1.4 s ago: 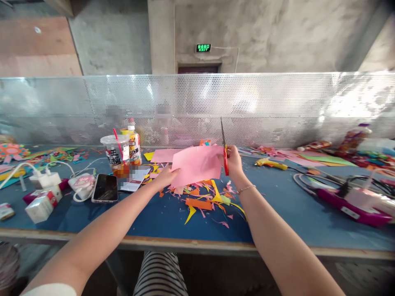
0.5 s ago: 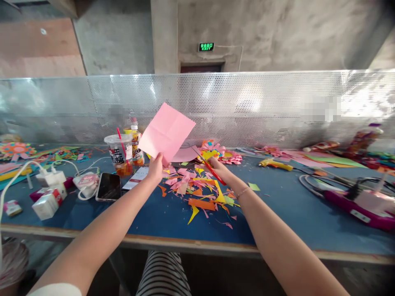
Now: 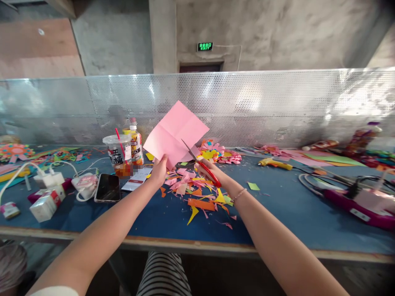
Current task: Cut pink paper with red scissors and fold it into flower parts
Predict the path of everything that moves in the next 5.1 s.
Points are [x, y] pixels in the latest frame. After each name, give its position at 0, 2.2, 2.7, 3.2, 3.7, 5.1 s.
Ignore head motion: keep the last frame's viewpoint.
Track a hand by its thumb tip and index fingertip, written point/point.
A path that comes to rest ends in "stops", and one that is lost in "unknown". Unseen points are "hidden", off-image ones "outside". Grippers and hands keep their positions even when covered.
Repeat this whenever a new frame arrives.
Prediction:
pink paper sheet: [177, 134] [180, 137] [183, 138] [182, 139] hidden [174, 157]
right hand: [195, 166]/[197, 169] [197, 165]/[202, 176] [197, 163]/[201, 174] [194, 165]/[199, 171] [200, 162]/[201, 176] [198, 169]/[202, 171]

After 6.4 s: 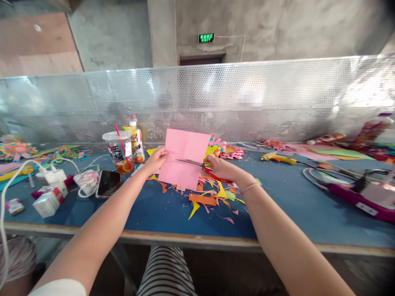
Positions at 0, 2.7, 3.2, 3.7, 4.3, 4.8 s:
left hand: [171, 156]/[173, 151] [170, 150]/[173, 152] [170, 150]/[171, 154] [171, 150]/[173, 154] [178, 158]/[176, 147] [180, 160]/[177, 147]
right hand: [204, 171]/[203, 162] [201, 172]/[201, 168] [201, 173]/[201, 170] [200, 173]/[203, 173] [201, 171]/[202, 169] [202, 170]/[201, 171]

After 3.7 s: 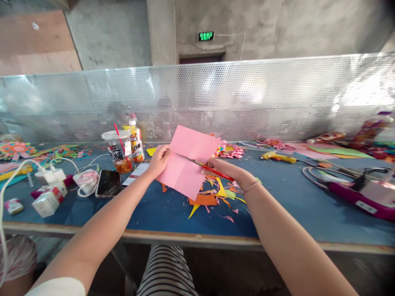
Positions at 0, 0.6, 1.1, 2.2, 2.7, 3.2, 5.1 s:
pink paper sheet: [188, 160] [189, 157] [188, 161] [187, 163] [187, 163] [189, 161] [195, 150]
left hand: [171, 149]/[173, 153] [178, 157]/[176, 146] [180, 159]/[176, 146] [175, 153]/[181, 147] [172, 149]/[178, 146] [173, 149]/[176, 149] [177, 155]/[177, 155]
right hand: [200, 172]/[203, 172] [201, 170]/[202, 168] [202, 169]/[201, 170] [200, 170]/[197, 169] [200, 171]/[197, 169] [200, 175]/[197, 162] [198, 178]/[191, 160]

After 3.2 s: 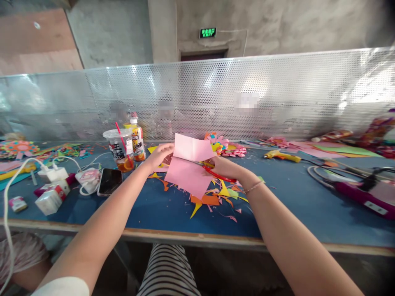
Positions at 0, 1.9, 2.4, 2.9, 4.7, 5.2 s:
pink paper sheet: [191, 160] [197, 148] [196, 146] [199, 150] [203, 151] [200, 147]
left hand: [174, 148]/[178, 147] [179, 154]/[179, 153] [178, 153]/[177, 152] [179, 153]/[179, 153] [183, 156]/[183, 156] [180, 153]/[179, 153]

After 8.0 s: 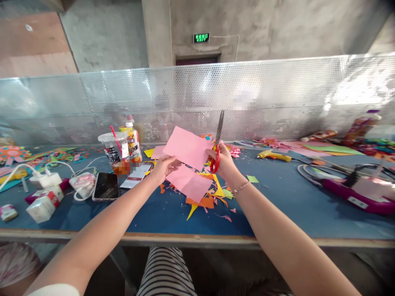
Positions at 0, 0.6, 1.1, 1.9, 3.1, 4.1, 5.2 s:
red and yellow scissors: [217, 148] [219, 148] [215, 148] [213, 151] [196, 164] hidden [194, 162]
pink paper sheet: [188, 148] [187, 155] [178, 145] [176, 142] [156, 129] [175, 135] [175, 136]
left hand: [177, 156]/[177, 158] [176, 157]/[174, 157] [171, 152]/[169, 152] [168, 151]/[167, 150] [155, 144]/[153, 143] [169, 149]/[167, 150] [169, 148]/[166, 150]
right hand: [206, 150]/[213, 149] [211, 149]/[214, 154] [217, 142]/[211, 157] [216, 144]/[208, 159] [189, 166]/[195, 164] unknown

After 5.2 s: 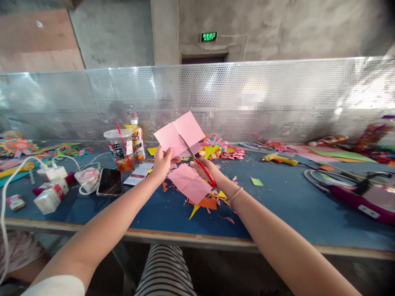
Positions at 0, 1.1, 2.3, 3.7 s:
pink paper sheet: [180, 135] [181, 140] [183, 144] [185, 149]
left hand: [173, 147]/[170, 149] [177, 150]/[174, 151] [181, 153]/[177, 154] [186, 157]/[183, 157]
right hand: [189, 164]/[196, 167] [193, 160]/[200, 172] [193, 160]/[198, 173] [198, 157]/[200, 170]

